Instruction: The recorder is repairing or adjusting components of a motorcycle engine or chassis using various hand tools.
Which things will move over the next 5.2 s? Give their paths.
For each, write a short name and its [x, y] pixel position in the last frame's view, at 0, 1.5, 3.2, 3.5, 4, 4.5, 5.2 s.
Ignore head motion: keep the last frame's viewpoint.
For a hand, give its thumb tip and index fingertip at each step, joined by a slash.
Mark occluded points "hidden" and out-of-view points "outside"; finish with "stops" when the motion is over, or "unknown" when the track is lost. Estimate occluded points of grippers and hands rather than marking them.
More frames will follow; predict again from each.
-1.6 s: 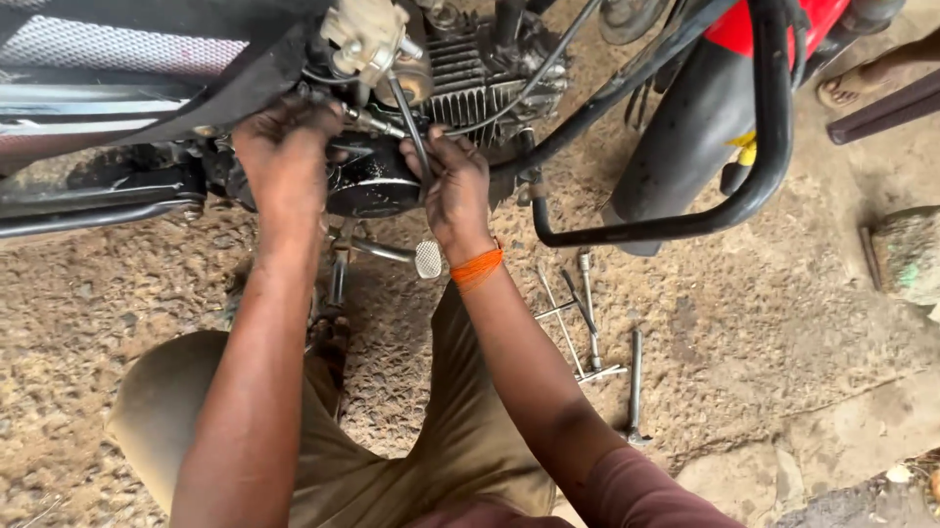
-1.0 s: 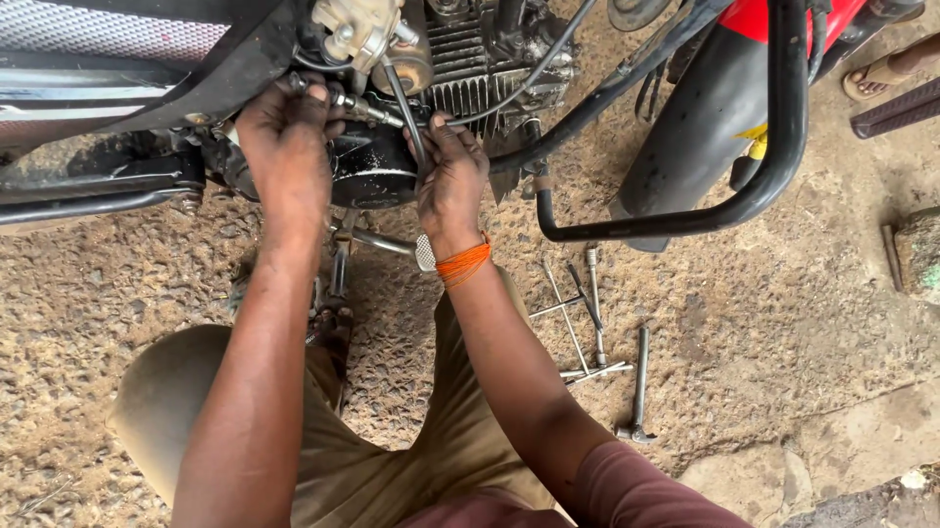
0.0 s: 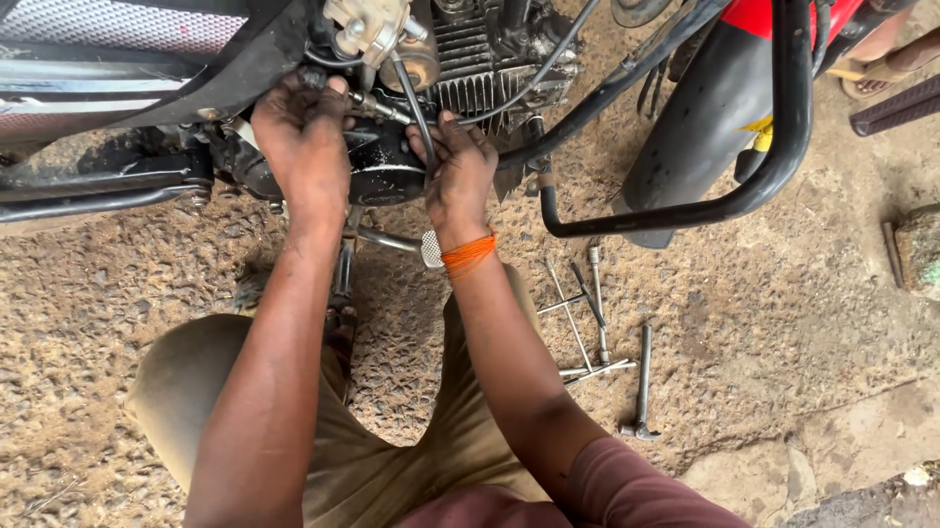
clutch cable with metal adjuster end: [477, 119] hidden hidden [443, 222] [487, 244] [640, 262] [576, 196]
left hand: [337, 88]/[323, 82] [330, 94]/[320, 99] [355, 182]/[346, 174] [435, 252]/[425, 248] [510, 300]/[506, 304] [517, 279]/[523, 282] [521, 239]/[521, 238]
right hand: [446, 116]/[439, 117] [386, 131]/[375, 108] [402, 259]/[378, 250] [453, 225]/[444, 221] [524, 269]/[521, 251] [549, 240]/[541, 237] [504, 249]/[497, 252]

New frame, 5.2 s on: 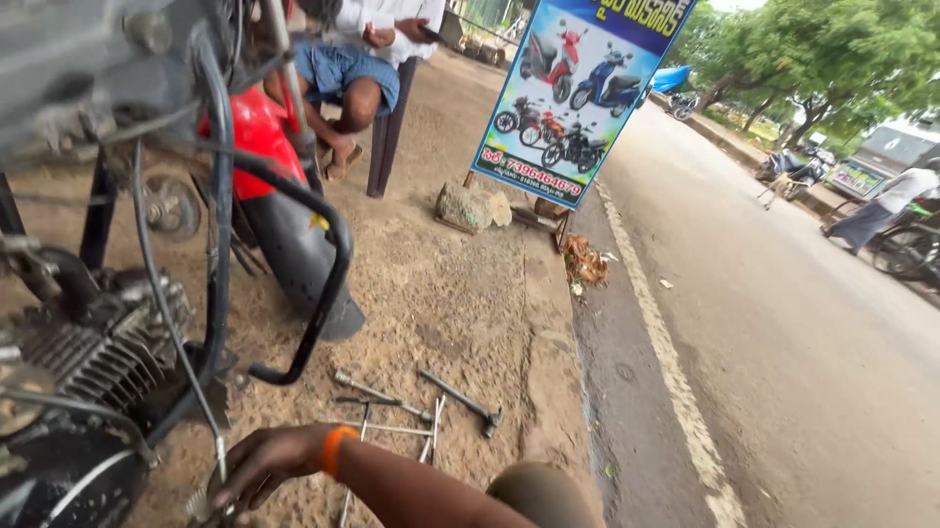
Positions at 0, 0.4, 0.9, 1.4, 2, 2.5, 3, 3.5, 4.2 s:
clutch cable with metal adjuster end: [194, 384] [21, 375] hidden hidden [55, 386] stops
T-handle socket wrench with black handle: [360, 437] [360, 437] [360, 437] [382, 381] [346, 427] [306, 482] outside outside outside
left hand: [244, 461]/[246, 461] [153, 496]/[114, 492] outside [197, 480]/[166, 488] [232, 445]/[247, 460] [227, 444]/[256, 426] [39, 501]/outside [379, 480]/[320, 459] [152, 486]/[180, 471]
right hand: [225, 487]/[228, 498] [331, 462]/[330, 470] [401, 450]/[412, 447] [381, 412]/[389, 415] [357, 338]/[366, 370] outside/[376, 526] outside outside outside

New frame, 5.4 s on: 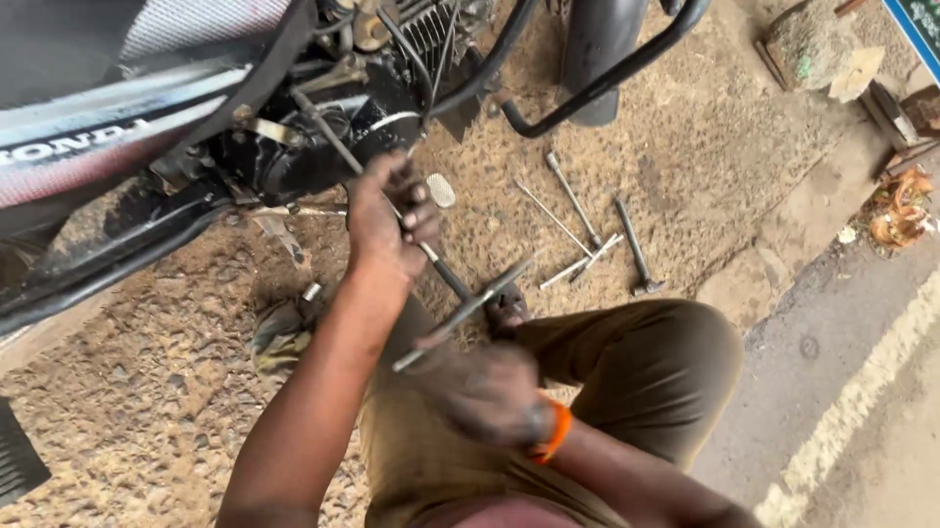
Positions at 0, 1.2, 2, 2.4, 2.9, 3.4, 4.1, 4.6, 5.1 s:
T-handle socket wrench with black handle: [399, 220] [418, 236] [498, 201] [488, 160] [485, 123] [482, 173] [485, 181] [465, 191] [469, 181]
left hand: [398, 157]/[409, 176] [376, 148]/[378, 157] [407, 137]/[442, 157] [397, 120]/[435, 129] [457, 137]/[474, 153] [414, 145]/[444, 166] [440, 135]/[443, 141] [429, 131]/[433, 137] [431, 125]/[433, 129]
right hand: [459, 341]/[460, 338] [438, 382]/[467, 407] [504, 338]/[492, 280] [508, 266]/[478, 248] [492, 235]/[479, 224] [520, 305]/[529, 279] [536, 281]/[484, 360] [473, 388]/[509, 401] [535, 293]/[482, 335]

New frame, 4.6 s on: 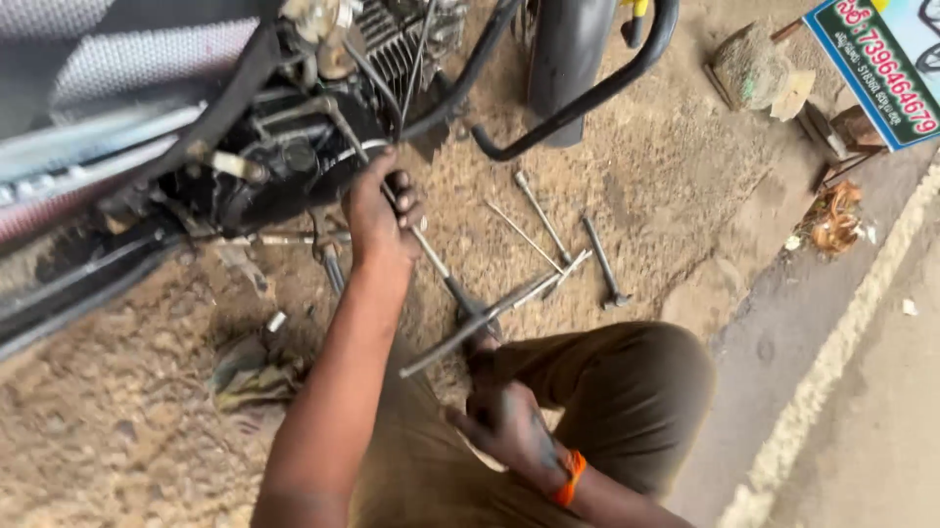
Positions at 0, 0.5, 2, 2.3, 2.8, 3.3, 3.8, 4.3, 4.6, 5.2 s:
T-handle socket wrench with black handle: [416, 232] [415, 228] [417, 382] [460, 308] stops
Y-shaped metal cable bracket: [298, 110] [298, 110] [298, 110] [327, 106] [382, 142] [407, 125] [369, 131] [344, 136] [347, 150] [349, 121]
left hand: [386, 147]/[390, 152] [387, 141]/[390, 145] [394, 345]/[402, 356] [387, 295]/[375, 289] [318, 170]/[309, 161] [342, 173]/[332, 165] [322, 172]/[284, 165] [323, 174]/[300, 152] [329, 185]/[316, 172] [307, 161]/[274, 132]
right hand: [444, 406]/[481, 416] [501, 310]/[449, 358] [325, 117]/[341, 89] [347, 130]/[348, 119] [370, 151]/[361, 131] [337, 171]/[304, 179] [322, 194]/[300, 208] [351, 185]/[355, 192] [352, 170]/[357, 175] [387, 98]/[388, 104]

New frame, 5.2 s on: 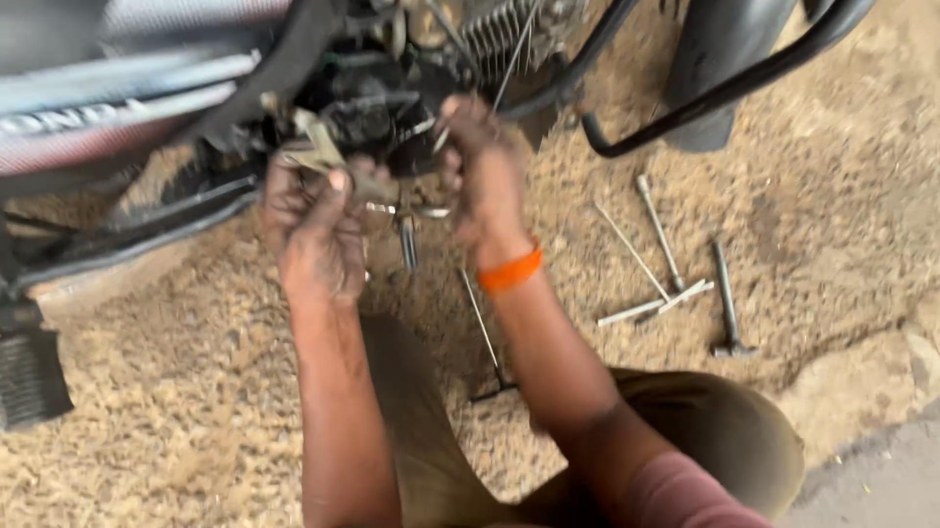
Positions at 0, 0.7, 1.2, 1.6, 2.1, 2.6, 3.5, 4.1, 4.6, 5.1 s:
clutch cable with metal adjuster end: [499, 95] [506, 74] [506, 74] [506, 74] [506, 74] [506, 74] [506, 155] [467, 155] [459, 149] [466, 144]
Y-shaped metal cable bracket: [320, 150] [371, 108] [366, 102] [364, 105] [362, 102] [363, 100] [377, 118] [399, 241] [398, 230] [394, 220]
left hand: [340, 172]/[317, 141] [339, 123]/[341, 110] [325, 152]/[303, 138] [303, 140]/[302, 141] [311, 136]/[299, 129] [333, 133]/[318, 113] [349, 121]/[344, 116] [376, 267]/[376, 259] [397, 256]/[391, 243] [385, 242]/[384, 236]
right hand: [444, 115]/[446, 121] [406, 121]/[406, 92] [405, 107]/[406, 90] [408, 109]/[407, 93] [404, 108]/[397, 86] [404, 103]/[409, 81] [489, 172]/[487, 173] [456, 166]/[449, 171] [441, 166]/[441, 175] [442, 164]/[442, 175]

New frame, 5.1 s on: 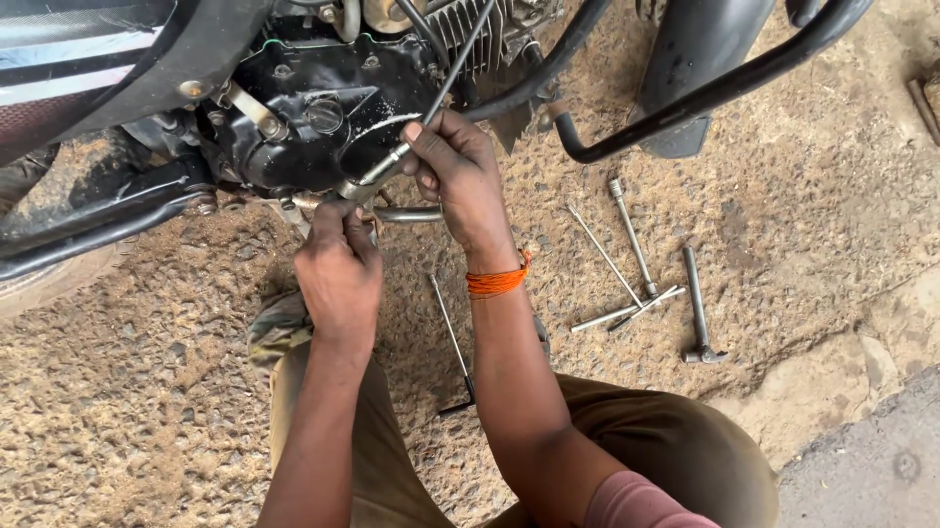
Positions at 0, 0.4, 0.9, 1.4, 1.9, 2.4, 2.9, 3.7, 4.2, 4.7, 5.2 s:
clutch cable with metal adjuster end: [438, 103] [439, 104] [436, 99] [445, 98] [434, 113] [410, 19] [387, 8] [386, 25] [405, 57] [329, 46] [343, 3]
Y-shaped metal cable bracket: [360, 191] [359, 191] [387, 200] hidden hidden hidden [318, 59] [312, 69] [363, 108] hidden hidden
left hand: [348, 216]/[348, 208] [337, 221]/[345, 207] [374, 220]/[364, 201] [388, 203]/[377, 181] [409, 188]/[402, 163] [355, 87]/[336, 54] [265, 69]/[270, 50] [242, 117]/[203, 92] [338, 192]/[315, 153] [303, 177]/[299, 169] [258, 115]/[264, 120]
right hand: [413, 126]/[413, 140] [418, 126]/[409, 135] [422, 121]/[411, 134] [432, 121]/[414, 145] [418, 135]/[405, 144] [372, 119]/[366, 89] [358, 64]/[359, 38] [356, 67]/[361, 39] [393, 123]/[384, 74] [327, 165]/[285, 112] [275, 129]/[271, 114]

